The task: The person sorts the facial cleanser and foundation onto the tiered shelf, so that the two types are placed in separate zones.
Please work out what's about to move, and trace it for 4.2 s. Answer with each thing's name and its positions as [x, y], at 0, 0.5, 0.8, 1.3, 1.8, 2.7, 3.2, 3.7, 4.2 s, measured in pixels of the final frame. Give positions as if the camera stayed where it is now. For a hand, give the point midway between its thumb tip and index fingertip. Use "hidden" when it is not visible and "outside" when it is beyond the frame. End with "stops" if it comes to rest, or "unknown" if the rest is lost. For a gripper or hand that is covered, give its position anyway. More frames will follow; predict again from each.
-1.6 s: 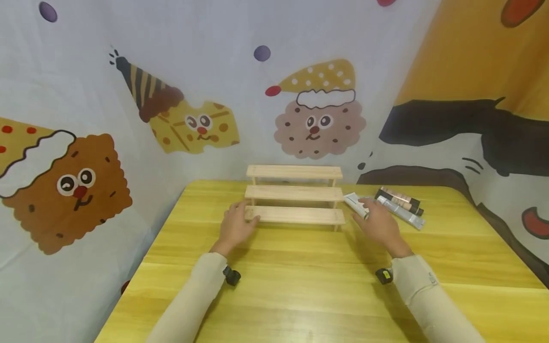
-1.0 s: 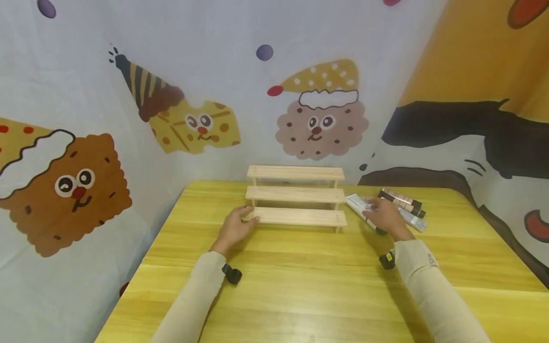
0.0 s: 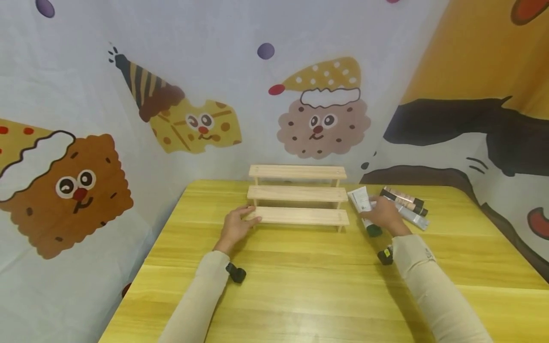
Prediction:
white tube with green cap: [365, 210] [360, 194] [362, 190] [351, 176] [327, 168] [285, 147] [272, 147] [268, 149] [267, 147]
right hand: [367, 208] [363, 192] [365, 189] [355, 175] [331, 166] [288, 148] [275, 148] [270, 151] [273, 159]

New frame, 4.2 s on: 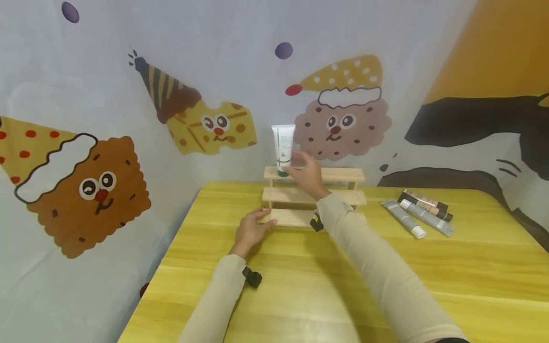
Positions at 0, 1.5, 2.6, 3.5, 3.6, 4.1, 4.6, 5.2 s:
gray tube with white cap: [405, 218] [405, 218] [401, 211] [396, 203] [394, 200] [376, 188] [350, 173] [324, 163]
right hand: [288, 160] [376, 192] [404, 214] [398, 198] [397, 195] [377, 177] [356, 167] [331, 160]

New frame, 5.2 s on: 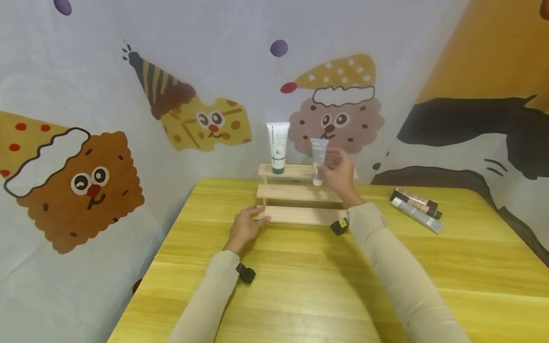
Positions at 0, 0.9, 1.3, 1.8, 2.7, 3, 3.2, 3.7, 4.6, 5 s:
gray tube with white cap: [318, 161] [302, 152] stops
right hand: [325, 158] [308, 149] [308, 150] [316, 153] [354, 167] [371, 178] [385, 186] [419, 202] [437, 224] [439, 223]

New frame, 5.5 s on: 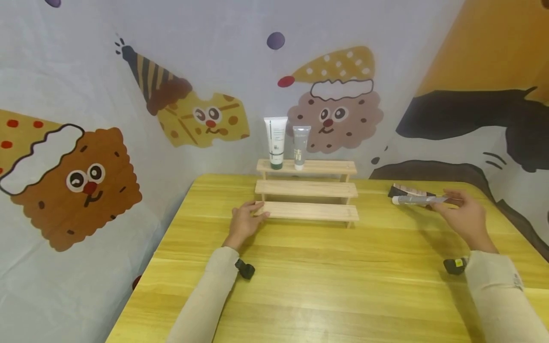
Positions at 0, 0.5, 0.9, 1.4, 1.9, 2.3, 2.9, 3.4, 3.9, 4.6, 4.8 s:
gray tube with white cap: [419, 200] [410, 193] [408, 190] [407, 190] [391, 180] [371, 169] [346, 155] [331, 148] [326, 147] stops
right hand: [442, 197] [422, 179] [418, 184] [413, 187] [400, 172] [379, 160] [355, 146] [340, 141] [334, 140] [345, 144] [355, 147]

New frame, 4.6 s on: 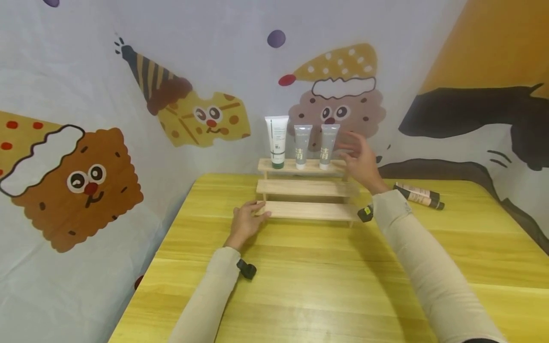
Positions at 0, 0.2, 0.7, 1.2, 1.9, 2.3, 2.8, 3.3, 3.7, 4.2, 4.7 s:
black and beige foundation tube: [418, 197] [418, 197] [418, 197] [418, 197] [414, 200] [414, 206] [406, 207] [396, 199] [382, 190] [358, 182] [321, 173]
right hand: [347, 143] [357, 146] [390, 166] [425, 187] [424, 195] [422, 201] [408, 206] [396, 195] [383, 189] [359, 182] [322, 174]

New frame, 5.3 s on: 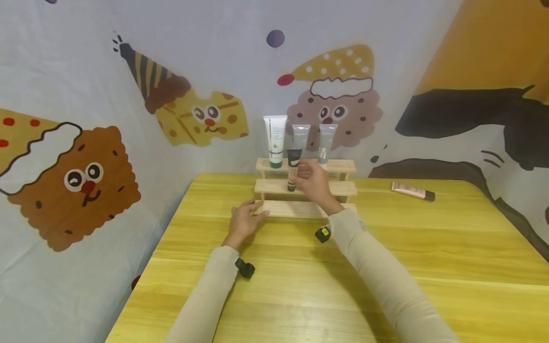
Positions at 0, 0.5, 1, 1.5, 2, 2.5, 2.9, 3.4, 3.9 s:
pink tube with black cap: [413, 191] [413, 191] [413, 191] [413, 191] [410, 189] [410, 190] [408, 196] [388, 199] [371, 174]
right hand: [293, 171] [291, 173] [331, 184] [396, 181] [417, 183] [418, 192] [412, 197] [391, 201] [373, 175]

